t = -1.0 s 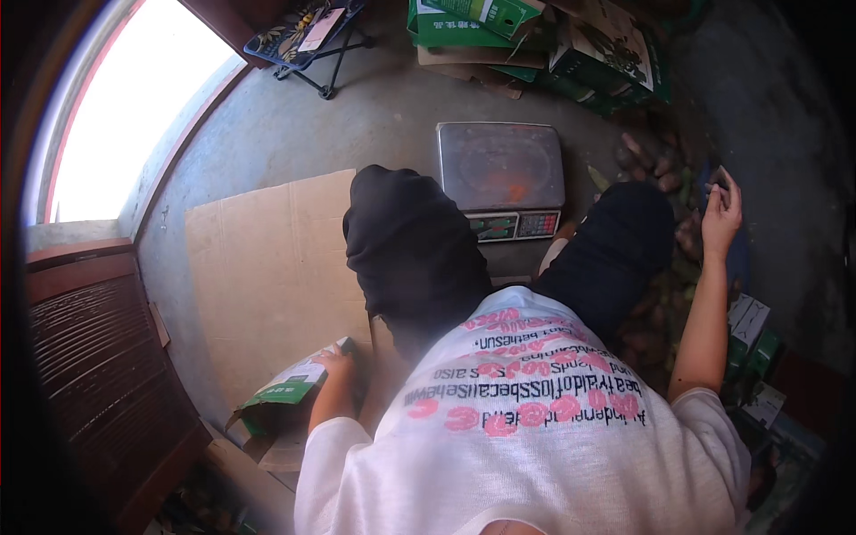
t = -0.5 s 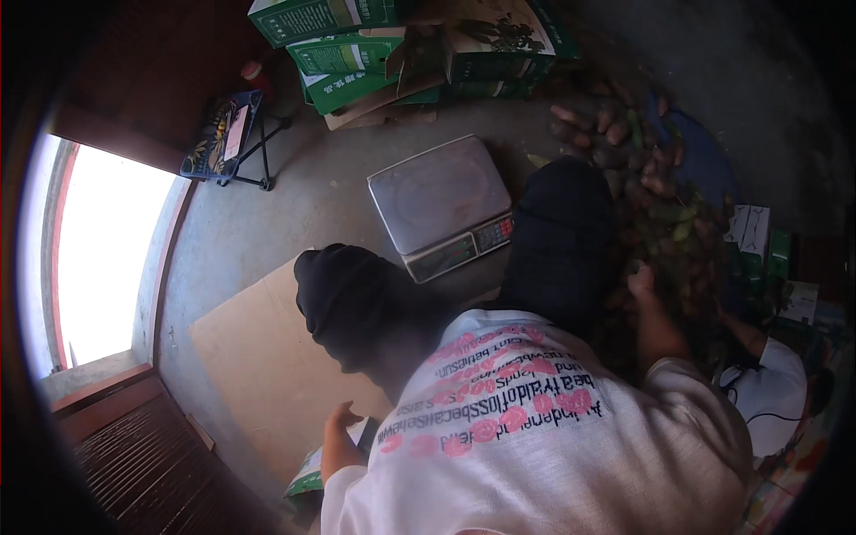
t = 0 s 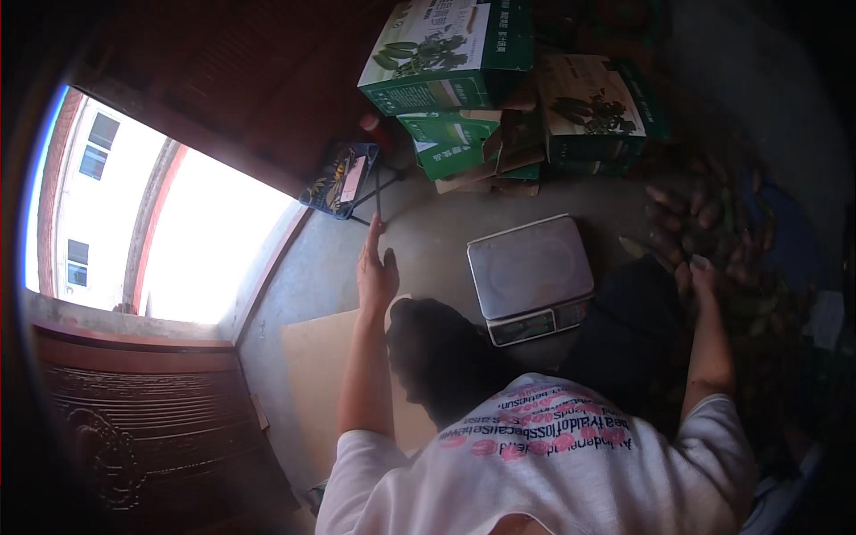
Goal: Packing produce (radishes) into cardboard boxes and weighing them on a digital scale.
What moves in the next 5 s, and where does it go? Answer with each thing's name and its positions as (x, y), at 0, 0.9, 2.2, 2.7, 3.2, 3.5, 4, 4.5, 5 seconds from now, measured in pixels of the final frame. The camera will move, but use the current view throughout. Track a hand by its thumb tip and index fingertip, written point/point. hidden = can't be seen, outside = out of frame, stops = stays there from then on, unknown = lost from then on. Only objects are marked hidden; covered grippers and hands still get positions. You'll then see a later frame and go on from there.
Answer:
open green and white cardboard radish box: (598, 107) (563, 102) (517, 213) (494, 254) (504, 257) (501, 261) stops
green and white printed radish box: hidden hidden (654, 256) (654, 256) (654, 256) (670, 246) (663, 174) (589, 95) (578, 110)
left hand: (369, 266)/(357, 229) (485, 229)/(484, 199) (448, 277)/(451, 254) (428, 315)/(440, 306) (425, 321)/(442, 305) (443, 322)/(449, 312) (454, 326)/(450, 304) (374, 316)/(364, 293) (366, 320)/(358, 298)
right hand: (670, 261)/(671, 254) (600, 142)/(603, 145) (623, 197)/(617, 189) (646, 204)/(640, 186) (676, 319)/(681, 319) (694, 279)/(693, 277) (708, 177)/(707, 176) (612, 99)/(614, 98) (580, 158)/(579, 151)

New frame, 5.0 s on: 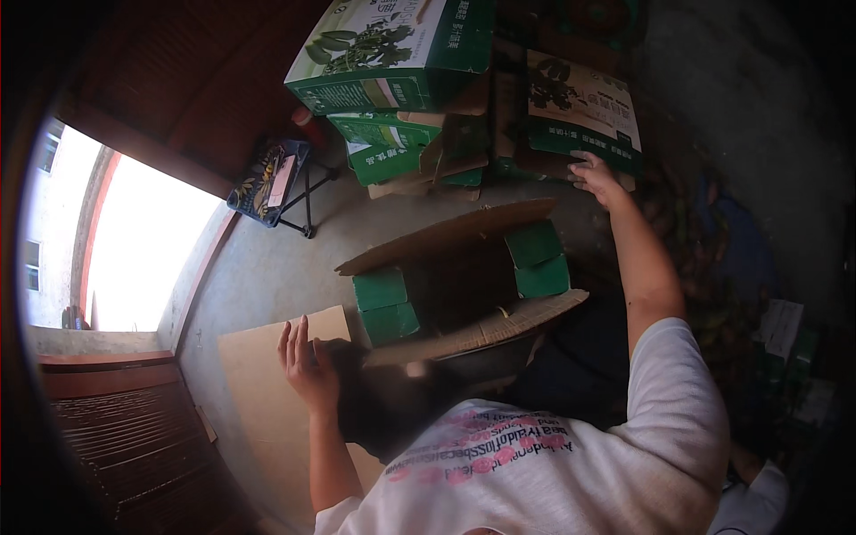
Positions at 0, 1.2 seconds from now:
right hand: (571, 164)/(571, 154) (569, 143)/(568, 140)

